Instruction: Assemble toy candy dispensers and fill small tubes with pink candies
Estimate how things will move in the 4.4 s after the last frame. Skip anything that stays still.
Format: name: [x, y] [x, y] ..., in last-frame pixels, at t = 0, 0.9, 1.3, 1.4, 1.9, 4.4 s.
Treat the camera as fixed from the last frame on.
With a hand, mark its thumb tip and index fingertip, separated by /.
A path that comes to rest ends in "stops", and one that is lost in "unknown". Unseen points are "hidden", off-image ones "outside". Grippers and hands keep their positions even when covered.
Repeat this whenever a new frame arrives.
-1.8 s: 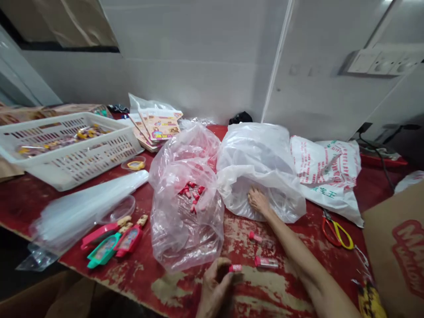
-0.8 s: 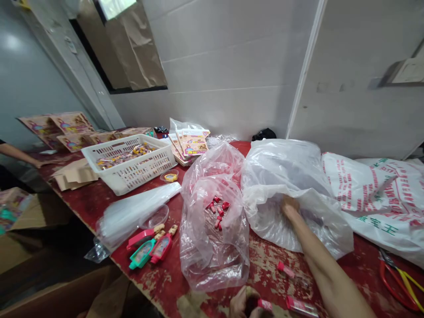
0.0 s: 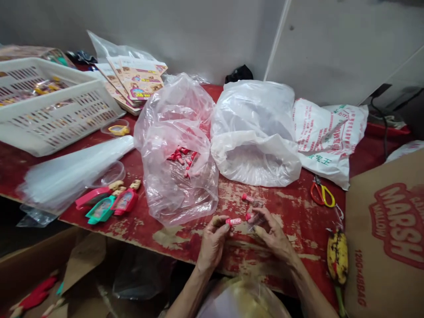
red toy candy dispenser: [126, 201] [126, 201] [126, 201] [126, 201] [126, 201] [135, 218]
pink candy stick with cap: [233, 222] [245, 235] [244, 236] [243, 235] [242, 235] hidden
clear plastic tube: [252, 221] [255, 238] [255, 238] [255, 237] [253, 237] hidden
left hand: [230, 224]/[227, 218] [241, 238]/[240, 230] [239, 238]/[239, 232] [239, 237]/[238, 232] [237, 236]/[236, 231] [137, 231]/[114, 216]
right hand: [255, 227]/[253, 212] [252, 241]/[244, 232] [248, 240]/[245, 230] [249, 241]/[247, 233] [252, 234]/[251, 242] unknown

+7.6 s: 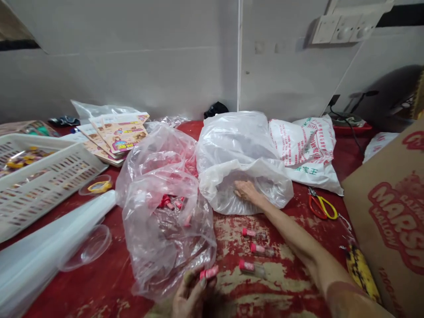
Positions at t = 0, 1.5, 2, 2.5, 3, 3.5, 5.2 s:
pink candy stick with cap: [209, 272] [257, 279] [258, 281] [258, 278] [255, 270] [247, 267] [247, 267]
clear plastic tube: hidden [273, 283] [274, 286] [275, 281] [271, 273] [261, 270] [260, 273]
left hand: [208, 273]/[202, 264] [254, 285]/[254, 275] [253, 287]/[253, 276] [254, 286]/[254, 276] [251, 275]/[253, 268] [225, 188]/[227, 190] unknown
right hand: [233, 191]/[233, 188] [267, 288]/[262, 278] [269, 285]/[269, 290] [271, 281]/[269, 281] [270, 269]/[268, 279] [276, 273]/[263, 254] [265, 276]/[258, 263]

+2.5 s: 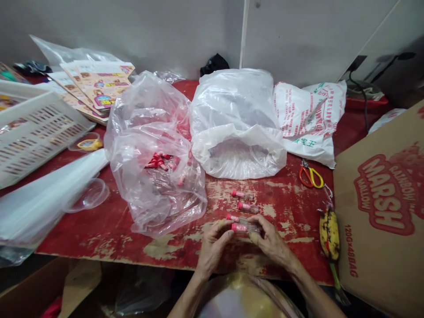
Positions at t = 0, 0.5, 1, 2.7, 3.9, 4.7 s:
pink candy stick with cap: [239, 228] [238, 223] [231, 220] stops
clear plastic tube: [252, 230] [250, 225] [242, 222] stops
left hand: [233, 232]/[235, 225] [232, 224]/[234, 220] [216, 153]/[218, 156] unknown
right hand: [249, 229]/[247, 229] [250, 221]/[247, 228] [255, 225]/[246, 211] [244, 226]/[240, 217] [247, 236]/[241, 229] [248, 232]/[245, 234]

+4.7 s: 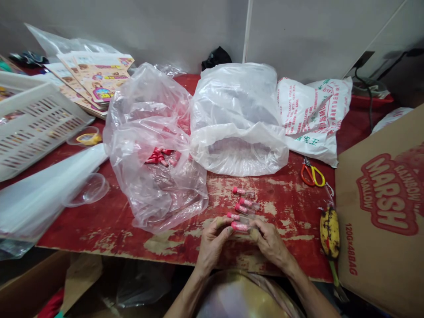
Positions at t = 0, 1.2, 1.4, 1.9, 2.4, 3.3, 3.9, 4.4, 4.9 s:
pink candy stick with cap: [239, 227] [255, 195] [256, 185] stops
clear plastic tube: [251, 231] [265, 200] [266, 191] stops
pink candy stick with cap: hidden hidden hidden hidden [166, 221] [212, 216] [233, 222] [235, 223] [237, 224]
clear plastic tube: hidden hidden hidden hidden hidden [230, 221] [245, 225] [248, 225] [250, 226]
left hand: [232, 228]/[233, 222] [160, 178]/[165, 174] [160, 157]/[162, 159] [162, 170]/[165, 170] [172, 214]/[169, 215] [210, 217]/[208, 209] [229, 226]/[228, 217] [231, 226]/[232, 218] [232, 227]/[233, 219]
right hand: [249, 230]/[246, 231] [264, 200]/[265, 193] [262, 198]/[262, 193] [224, 160]/[222, 161] unknown

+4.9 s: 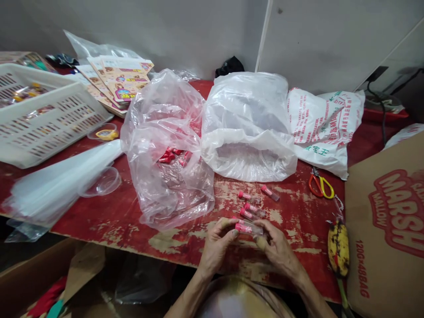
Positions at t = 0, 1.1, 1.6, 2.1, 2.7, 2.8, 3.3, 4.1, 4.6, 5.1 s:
pink candy stick with cap: [243, 228] [245, 231] hidden hidden [268, 220] stops
clear plastic tube: [256, 231] [258, 233] hidden hidden hidden hidden [279, 218] stops
pink candy stick with cap: hidden hidden hidden hidden [170, 173] [179, 188] [226, 218] [238, 217] [246, 226] [249, 232]
clear plastic tube: hidden hidden hidden hidden hidden hidden hidden [258, 214] [260, 227] [261, 235]

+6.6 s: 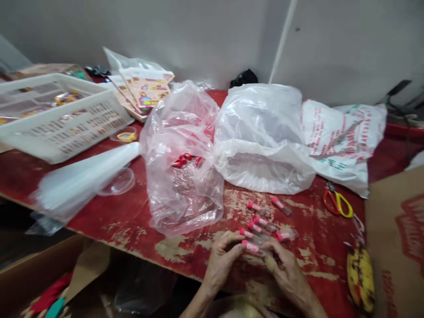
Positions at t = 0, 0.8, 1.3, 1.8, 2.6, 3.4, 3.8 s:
pink candy stick with cap: [250, 246] [279, 219] [274, 212] hidden hidden [280, 216] [280, 216]
clear plastic tube: [263, 253] [290, 224] hidden hidden hidden [291, 221] [291, 221]
pink candy stick with cap: hidden hidden hidden [213, 213] [225, 220] [257, 242] [259, 250]
clear plastic tube: hidden hidden hidden hidden [249, 177] [272, 246] [273, 255]
left hand: [246, 245]/[247, 239] [187, 184]/[191, 180] [180, 165]/[183, 165] [212, 211]/[211, 207] [222, 224]/[220, 217] [251, 247]/[251, 237] [255, 252]/[256, 243]
right hand: [266, 252]/[260, 249] [292, 227]/[290, 221] [281, 210]/[276, 207] [229, 160]/[230, 156] [246, 177]/[242, 170] [272, 251]/[263, 242] [269, 253]/[264, 247]

